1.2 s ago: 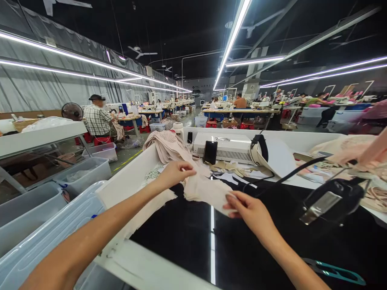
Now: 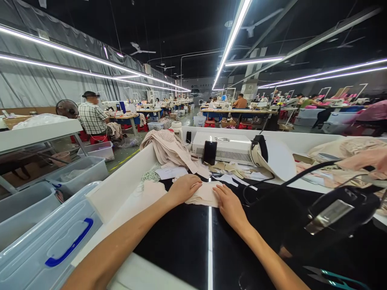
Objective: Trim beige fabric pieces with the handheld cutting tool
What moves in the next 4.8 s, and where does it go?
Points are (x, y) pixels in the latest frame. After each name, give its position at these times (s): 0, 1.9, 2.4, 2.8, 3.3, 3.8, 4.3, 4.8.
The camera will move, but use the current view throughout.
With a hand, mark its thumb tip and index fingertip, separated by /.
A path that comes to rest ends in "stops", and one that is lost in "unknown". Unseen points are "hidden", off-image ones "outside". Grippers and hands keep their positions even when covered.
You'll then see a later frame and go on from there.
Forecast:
beige fabric piece: (142, 199) (146, 211) (187, 274) (202, 283) (190, 286) (210, 266) (214, 268) (216, 269)
black corded handheld cutting tool: (333, 219) (333, 219) (333, 219) (333, 219) (333, 219) (333, 219) (333, 219) (306, 212)
left hand: (201, 184)/(202, 184) (156, 195)/(152, 199) (195, 241)/(187, 239) outside/(208, 266) (191, 245)/(195, 254) (218, 265)/(224, 268) (225, 278)/(238, 285) (241, 278)/(242, 278)

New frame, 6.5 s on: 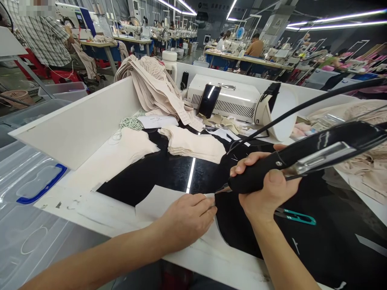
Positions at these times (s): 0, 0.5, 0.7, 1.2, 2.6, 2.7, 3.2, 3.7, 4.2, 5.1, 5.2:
beige fabric piece: (189, 209) (186, 208) (186, 208) (186, 208) (186, 208) (183, 207) (167, 190) stops
left hand: (214, 213)/(215, 209) (211, 216)/(214, 208) (210, 215)/(214, 207) (211, 214)/(213, 207) (210, 213)/(211, 206) (207, 209)/(209, 204) (199, 213)/(203, 208) (207, 215)/(203, 217) stops
right hand: (264, 164)/(274, 149) (268, 164)/(274, 150) (268, 165)/(272, 152) (259, 165)/(266, 157) (248, 163)/(262, 152) (253, 165)/(269, 155) (288, 205)/(304, 186) (273, 212)/(289, 189) (281, 210)/(297, 188) (274, 199)/(293, 182) (270, 198)/(289, 182)

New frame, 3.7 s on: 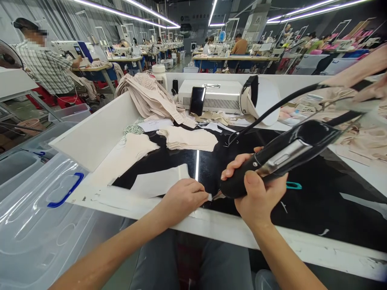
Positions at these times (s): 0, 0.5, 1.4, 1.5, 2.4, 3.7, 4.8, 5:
black corded handheld cutting tool: (278, 159) (282, 155) (276, 149) (273, 148) (282, 154) (284, 160) (279, 156) (279, 155)
left hand: (207, 196)/(205, 200) (204, 197)/(205, 200) (205, 196)/(206, 199) (205, 196)/(206, 199) (204, 196)/(207, 199) (197, 196)/(198, 199) (195, 202)/(199, 206) (194, 205)/(200, 205)
right hand: (241, 168)/(255, 154) (245, 164)/(260, 151) (240, 159)/(257, 147) (238, 159)/(255, 149) (242, 165)/(258, 152) (242, 168)/(264, 155) (238, 165)/(260, 155) (238, 166)/(260, 155)

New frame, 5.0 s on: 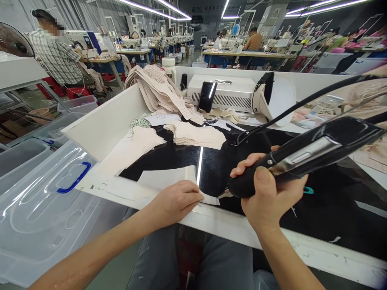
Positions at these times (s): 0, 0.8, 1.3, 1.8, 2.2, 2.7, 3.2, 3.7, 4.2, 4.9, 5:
black corded handheld cutting tool: (298, 155) (294, 150) (267, 143) (263, 144) (281, 149) (277, 153) (289, 155) (292, 156) (296, 160) stops
left hand: (198, 200)/(204, 201) (202, 200)/(205, 196) (199, 198)/(205, 194) (200, 199)/(205, 194) (200, 199)/(204, 194) (199, 198)/(205, 194) (199, 198)/(205, 195) (200, 198)/(204, 194) (200, 198)/(205, 194) (208, 200)/(210, 193) (210, 200)/(212, 193)
right hand: (251, 163)/(275, 154) (254, 154)/(275, 150) (234, 150)/(248, 150) (231, 151)/(245, 151) (241, 154)/(259, 153) (237, 160)/(253, 156) (248, 159)/(261, 157) (251, 163)/(266, 158) (254, 166)/(268, 159) (253, 163)/(267, 158) (253, 162)/(266, 158)

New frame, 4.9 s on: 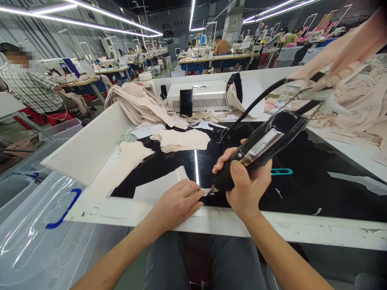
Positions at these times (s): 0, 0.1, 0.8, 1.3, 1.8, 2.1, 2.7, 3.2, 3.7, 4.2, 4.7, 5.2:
beige fabric piece: (170, 180) (170, 180) (170, 180) (170, 180) (170, 180) (170, 180) (170, 180) (181, 183) (181, 203) (178, 202) stops
black corded handheld cutting tool: (260, 148) (261, 148) (264, 149) (262, 149) (264, 150) (263, 150) (262, 149) (261, 139) (253, 133) (240, 131) (233, 135) (231, 140)
left hand: (203, 202)/(205, 195) (205, 202)/(207, 194) (205, 201)/(208, 194) (205, 201)/(208, 193) (206, 202)/(209, 192) (206, 202)/(208, 192) (206, 202)/(210, 193) (175, 191)/(184, 188) (189, 186)/(194, 184) (193, 192)/(201, 181) (194, 194)/(199, 182) (195, 196)/(204, 180)
right hand: (228, 160)/(241, 152) (228, 159)/(241, 152) (231, 163)/(243, 155) (229, 161)/(242, 153) (230, 164)/(243, 157) (229, 162)/(242, 157) (229, 161)/(242, 158) (230, 149)/(243, 147) (227, 142)/(238, 140) (217, 141)/(229, 140) (211, 145)/(222, 142) (210, 150)/(220, 147)

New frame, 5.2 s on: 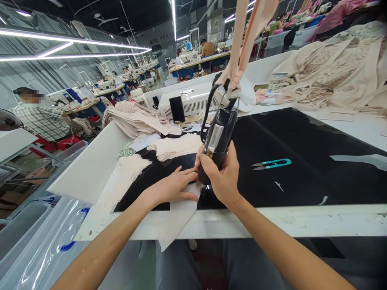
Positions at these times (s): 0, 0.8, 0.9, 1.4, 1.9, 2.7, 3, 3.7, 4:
beige fabric piece: (180, 209) (188, 205) (189, 200) (189, 194) (192, 197) (193, 198) (191, 200) stops
black corded handheld cutting tool: (216, 142) (222, 134) (221, 131) (225, 139) (243, 143) (229, 129) (207, 126) (207, 129) (212, 129)
left hand: (197, 201)/(204, 183) (195, 200)/(194, 197) (194, 202)/(194, 202) (186, 187)/(194, 184) (192, 182)/(197, 181) (190, 185)/(195, 184) stops
right hand: (198, 154)/(208, 149) (197, 153)/(214, 140) (195, 150)/(213, 138) (197, 153)/(212, 144) (212, 154)/(229, 142) (203, 138)/(219, 128) (187, 136)/(201, 130) (185, 139)/(199, 133) (191, 140)/(204, 134)

